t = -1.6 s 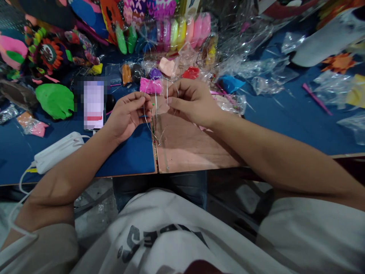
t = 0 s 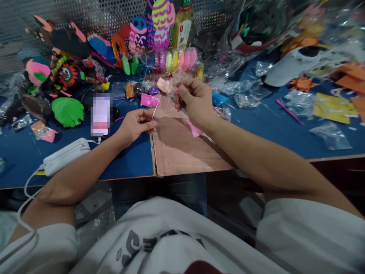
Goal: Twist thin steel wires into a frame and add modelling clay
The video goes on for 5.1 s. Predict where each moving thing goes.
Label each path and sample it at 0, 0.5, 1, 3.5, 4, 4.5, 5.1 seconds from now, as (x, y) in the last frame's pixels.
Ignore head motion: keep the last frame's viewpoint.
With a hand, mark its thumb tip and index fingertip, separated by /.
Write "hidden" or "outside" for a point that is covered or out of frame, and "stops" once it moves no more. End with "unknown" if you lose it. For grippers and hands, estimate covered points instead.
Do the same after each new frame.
thin steel wire frame: (164, 109) (165, 117) (170, 143) stops
teal clay packet: hidden hidden hidden (144, 68) (141, 50) (148, 37) (158, 116)
left hand: (159, 125)/(154, 119) (157, 124)/(153, 127) (139, 109)/(144, 106) (117, 75)/(118, 77) (108, 63)/(110, 68) unknown
right hand: (176, 83)/(180, 88) (175, 81)/(176, 95) (163, 112)/(164, 112) (135, 46)/(145, 52) (141, 34)/(143, 31) (154, 25)/(150, 20) (162, 112)/(162, 107)

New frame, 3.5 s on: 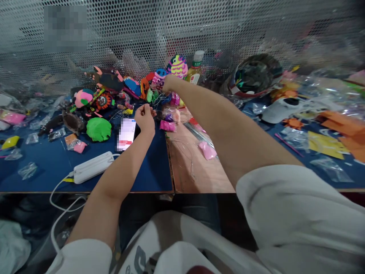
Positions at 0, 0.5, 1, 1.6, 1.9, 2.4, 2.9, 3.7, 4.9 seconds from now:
teal clay packet: (164, 99) (165, 87) (173, 81) (179, 137) (181, 143) (181, 145) (181, 147) (185, 143) (182, 143)
left hand: (146, 104)/(146, 105) (142, 96)/(142, 99) unknown
right hand: (159, 84)/(166, 89) (166, 78)/(168, 76) (179, 74)/(176, 71) (185, 135)/(185, 131) (186, 143)/(191, 147) (188, 145)/(195, 150) (188, 146)/(195, 151) (186, 151)/(196, 157) (186, 158)/(188, 159)

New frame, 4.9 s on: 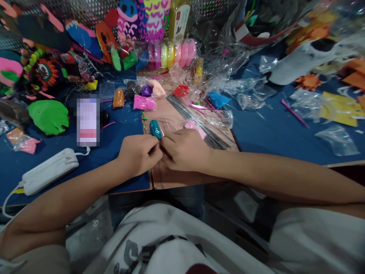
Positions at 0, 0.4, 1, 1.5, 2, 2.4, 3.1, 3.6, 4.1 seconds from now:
teal clay packet: (156, 130) (157, 127) (160, 123) (159, 125) (161, 119) (156, 139) (153, 137) (155, 139) (146, 132)
left hand: (155, 145)/(150, 155) (151, 145)/(147, 151) (153, 140)/(150, 145) (155, 137)/(150, 147) (147, 125)/(142, 139) (164, 148)/(160, 121) (154, 142)/(146, 133) (150, 142)/(145, 141) (157, 141)/(144, 142)
right hand: (163, 149)/(166, 149) (161, 144)/(164, 147) (163, 140)/(168, 146) (163, 137)/(170, 145) (164, 133)/(169, 140) (165, 138)/(177, 148) (166, 139)/(165, 138) (158, 146)/(152, 134) (176, 113)/(171, 110)

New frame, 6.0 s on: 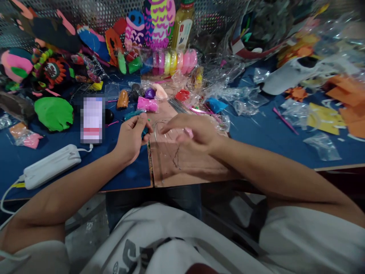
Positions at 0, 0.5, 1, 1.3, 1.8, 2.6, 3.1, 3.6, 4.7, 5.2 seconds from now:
light pink clay packet: (187, 135) (188, 125) (184, 117) (175, 128) (169, 138) (166, 124) (161, 129) (163, 128) (170, 123) (171, 127)
piece of teal clay: (145, 132) (146, 134) (147, 136) (145, 135) (147, 139) (146, 134) (149, 140) (140, 131) (141, 131) (147, 140)
left hand: (149, 105)/(147, 127) (159, 119)/(156, 125) (167, 132)/(162, 137) (171, 132)/(159, 136) (165, 138)/(160, 139) (156, 133)/(157, 136) (157, 131)/(155, 139) (151, 127)/(158, 127) (162, 130)/(161, 122) (163, 140)/(164, 127)
right hand: (175, 140)/(160, 129) (187, 132)/(179, 114) (178, 128)/(167, 104) (176, 136)/(165, 112) (168, 145)/(155, 120) (166, 137)/(167, 124) (167, 134)/(169, 138) (166, 133)/(160, 119) (166, 135)/(165, 124) (163, 132)/(167, 131)

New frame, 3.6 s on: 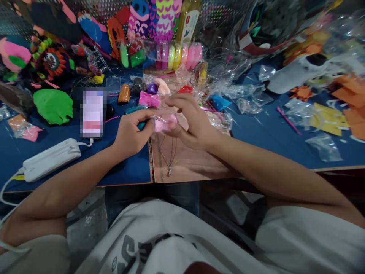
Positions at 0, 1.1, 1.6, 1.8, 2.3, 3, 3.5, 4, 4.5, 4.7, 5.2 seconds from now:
light pink clay packet: (165, 123) (172, 118) (173, 122) (171, 116) (169, 132) (213, 77) (182, 104) (173, 118) (168, 120) (169, 120) (166, 121)
piece of teal clay: (141, 126) (143, 126) (148, 135) (145, 129) (150, 138) (132, 126) hidden hidden hidden hidden hidden
piece of light pink clay: hidden hidden hidden hidden hidden (137, 119) (141, 125) (141, 123) (140, 122) (140, 123) (143, 128)
left hand: (153, 122)/(160, 122) (164, 125)/(163, 117) (165, 135)/(166, 122) (162, 130)/(163, 115) (164, 140)/(167, 131) (139, 97)/(136, 116) (156, 107)/(151, 109) (166, 122)/(162, 120) (168, 123)/(164, 117) (168, 125)/(164, 122) (160, 130)/(162, 119)
right hand: (169, 128)/(163, 114) (169, 130)/(168, 119) (165, 127)/(169, 127) (169, 125)/(170, 122) (162, 139)/(172, 136) (209, 73)/(206, 90) (174, 110)/(180, 112) (168, 125)/(165, 117) (173, 114)/(169, 122) (167, 122)/(173, 119) (169, 122)/(168, 118)

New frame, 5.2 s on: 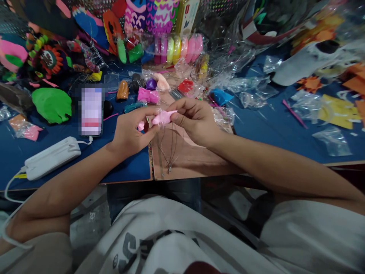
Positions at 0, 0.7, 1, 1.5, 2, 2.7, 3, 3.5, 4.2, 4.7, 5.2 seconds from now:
light pink clay packet: (164, 117) (163, 138) (166, 128) (167, 126) (174, 125) (172, 117) (175, 118) (168, 120) (175, 128) (177, 141) (174, 109)
piece of light pink clay: (141, 126) (148, 135) (153, 135) (147, 130) (139, 147) (142, 124) (147, 127) (141, 120) (145, 141) (149, 152) (144, 133)
left hand: (158, 127)/(161, 115) (168, 146)/(167, 138) (172, 143)/(170, 136) (164, 135)/(162, 135) (164, 133)/(160, 132) (165, 126)/(156, 127) (164, 129)/(158, 121) (168, 115)/(160, 124) (168, 125)/(164, 130) (171, 144)/(169, 148) (163, 122)/(165, 119)
right hand: (167, 119)/(166, 115) (167, 142)/(163, 138) (164, 142)/(171, 132) (169, 138)/(173, 138) (170, 134)/(176, 131) (171, 119)/(161, 115) (164, 129)/(165, 120) (167, 124)/(165, 120) (173, 120)/(173, 123) (169, 123)/(168, 127) (178, 104)/(176, 106)

